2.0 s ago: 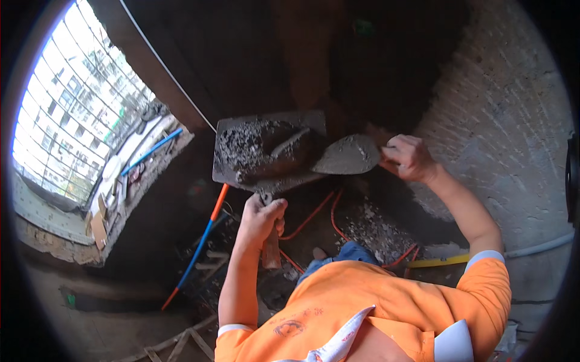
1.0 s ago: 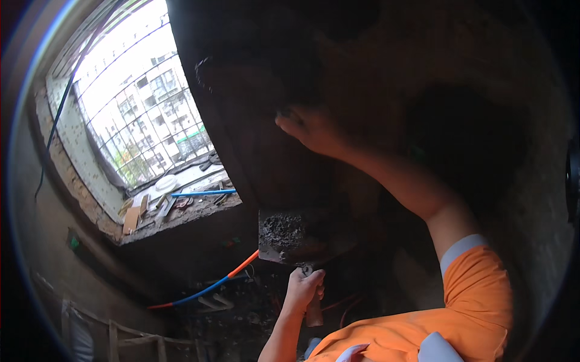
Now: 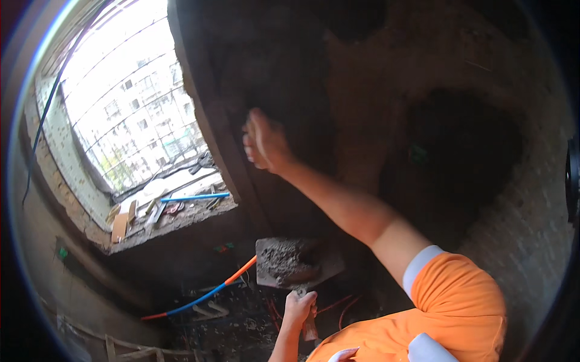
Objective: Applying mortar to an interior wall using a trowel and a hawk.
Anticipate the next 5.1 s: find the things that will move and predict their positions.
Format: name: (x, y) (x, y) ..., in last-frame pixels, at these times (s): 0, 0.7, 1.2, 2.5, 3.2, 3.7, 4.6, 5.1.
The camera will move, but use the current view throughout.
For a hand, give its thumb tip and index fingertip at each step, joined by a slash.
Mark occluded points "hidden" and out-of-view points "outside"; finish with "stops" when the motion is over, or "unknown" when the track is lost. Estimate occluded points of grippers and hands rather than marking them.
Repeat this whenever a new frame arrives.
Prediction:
pointed steel trowel with wooden handle: (249, 86) (269, 64) (318, 10) (332, 22) (337, 24) outside (311, 74) (382, 96)
flat plastering hawk with handle: (297, 263) (283, 269) (304, 267) (347, 235) (343, 230) (349, 227) (347, 227) (341, 239)
left hand: (315, 293)/(312, 302) (302, 301)/(299, 308) (336, 299)/(334, 310) (376, 265)/(374, 272) (371, 261)/(370, 268) (373, 255)/(373, 260) (373, 253)/(372, 259) (370, 266)/(369, 274)
right hand: (256, 111)/(246, 132) (292, 84)/(302, 88) (328, 10)/(336, 16) (364, 54)/(366, 68) (359, 49)/(350, 78) (363, 24)/(365, 46) (341, 99)/(345, 106) (401, 133)/(404, 148)

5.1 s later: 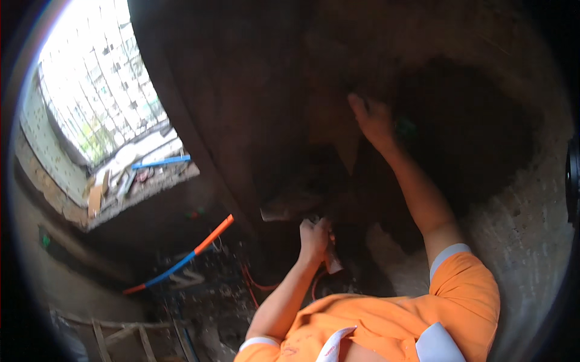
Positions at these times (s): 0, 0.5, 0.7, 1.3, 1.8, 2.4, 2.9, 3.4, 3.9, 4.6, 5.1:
pointed steel trowel with wooden handle: (333, 65) (305, 195) (292, 180) (209, 66) (216, 39) (233, 91) (256, 62) (292, 209) (275, 227) (312, 181) (289, 65)
flat plastering hawk with handle: (299, 193) (270, 216) (267, 209) (279, 215) (285, 205) (271, 221) (268, 224) (275, 226) (265, 227) (297, 195) (317, 177)
left hand: (327, 218)/(326, 225) (303, 241)/(301, 251) (292, 244)/(287, 240) (310, 237)/(307, 245) (317, 223)/(316, 230) (300, 239)/(300, 246) (297, 241)/(297, 249) (297, 248)/(296, 254) (287, 258)/(283, 264) (306, 231)/(303, 235) (342, 205)/(341, 210)
right hand: (349, 97)/(355, 110) (337, 205)/(352, 199) (330, 189)/(344, 181) (232, 87)/(242, 99) (249, 53)/(273, 49) (245, 118)/(249, 136) (279, 79)/(288, 93) (322, 214)/(328, 206) (313, 236)/(322, 228) (346, 190)/(357, 182) (315, 85)/(323, 85)

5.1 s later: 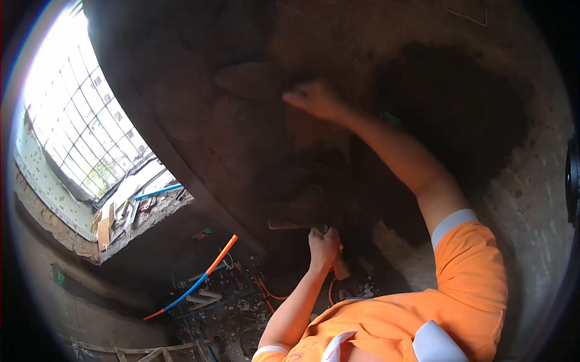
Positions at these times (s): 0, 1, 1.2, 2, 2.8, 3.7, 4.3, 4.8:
pointed steel trowel with wooden handle: (254, 81) (235, 77) (233, 17) (308, 89) (280, 230) (189, 94) (200, 142) (246, 221)
flat plastering hawk with handle: (305, 201) (296, 197) (294, 195) (298, 209) (259, 244) (272, 234) (259, 244) (250, 244)
left hand: (336, 229)/(335, 235) (328, 223)/(331, 228) (329, 223)/(330, 228) (329, 228)/(331, 233) (279, 281)/(274, 283) (297, 264)/(298, 271) (288, 269)/(290, 278) (280, 268)/(279, 274)
right hand: (287, 101)/(297, 98) (270, 80)/(288, 74) (271, 22)/(284, 27) (328, 102)/(339, 102) (313, 235)/(318, 224) (220, 78)/(226, 60) (233, 147)/(248, 135) (271, 218)/(282, 207)

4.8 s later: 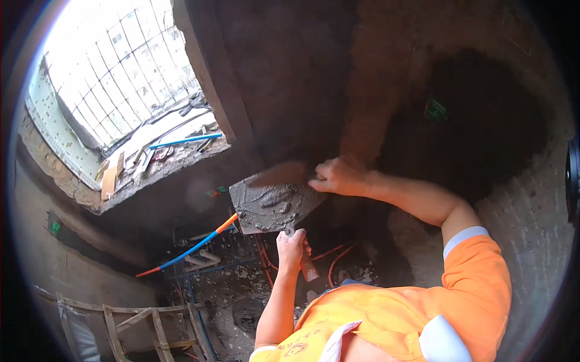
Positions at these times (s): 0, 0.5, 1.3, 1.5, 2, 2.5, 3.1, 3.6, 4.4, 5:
pointed steel trowel with wooden handle: (283, 174) (264, 49) (284, 174) (304, 179) (303, 192) (277, 281) (257, 291) (271, 312) (263, 295) (264, 310)
flat plastering hawk with handle: (275, 202) (281, 205) (281, 200) (275, 207) (271, 251) (220, 352) (273, 348) (285, 342) (280, 327) (278, 336)
left hand: (303, 231)/(301, 238) (307, 236)/(304, 243) (304, 234)/(307, 243) (304, 232)/(307, 242) (303, 262)/(306, 268) (254, 354)/(258, 359) (283, 360)/outside (293, 356)/(290, 359) (287, 343)/(285, 345) (285, 349)/(284, 353)
right hand: (310, 175)/(322, 166) (304, 48)/(320, 38) (308, 166)/(318, 159) (333, 183)/(335, 175) (316, 190)/(325, 192) (299, 278)/(292, 274) (266, 288)/(268, 285) (278, 311)/(287, 309) (275, 301)/(277, 296) (277, 312)/(281, 309)

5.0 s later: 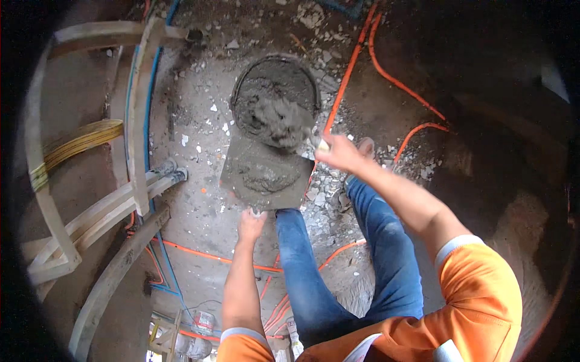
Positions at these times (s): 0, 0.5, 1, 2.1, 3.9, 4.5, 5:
pointed steel trowel with wooden handle: (290, 127) (504, 183) hidden hidden hidden hidden hidden
flat plastering hawk with handle: (266, 176) (378, 140) (550, 243) hidden hidden hidden hidden
left hand: (266, 212)/(258, 212) (364, 226)/(356, 217) (480, 311)/(479, 313) unknown
right hand: (318, 154)/(324, 148) (477, 258)/(490, 234) unknown

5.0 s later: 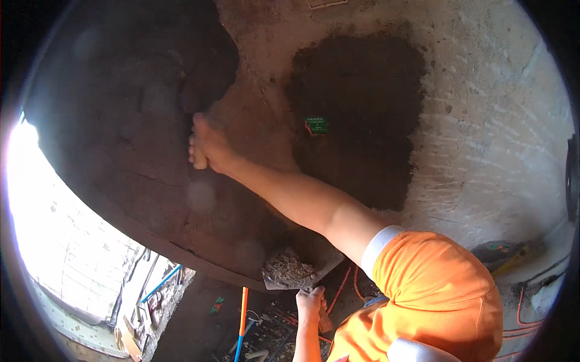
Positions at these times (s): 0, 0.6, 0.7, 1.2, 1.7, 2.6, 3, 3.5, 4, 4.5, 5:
pointed steel trowel with wooden handle: (197, 91) (224, 248) (282, 248) (332, 243) (288, 230) (130, 123) (200, 103) (153, 155) (138, 139) (276, 267) (194, 128)
flat plastering hawk with handle: (299, 265) (291, 273) (287, 270) (287, 242) (292, 244) (272, 272) (285, 271) (283, 274) (278, 279) (280, 274) (292, 273)
left hand: (322, 288)/(319, 294) (315, 294)/(314, 298) (313, 290)/(312, 297) (312, 269)/(310, 275) (313, 276)/(311, 281) (305, 281)/(303, 290) (310, 291)/(308, 297) (309, 290)/(307, 298) (308, 295)/(306, 302) (306, 290)/(306, 294) (316, 292)/(313, 296)
right hand: (197, 114)/(195, 132) (242, 251)/(243, 257) (293, 255)/(297, 264) (356, 257)/(351, 274) (313, 240)/(319, 255) (134, 156)/(136, 175) (193, 119)/(179, 137) (148, 181)/(152, 201) (137, 159)/(137, 180) (290, 273)/(300, 288) (193, 149)/(189, 168)

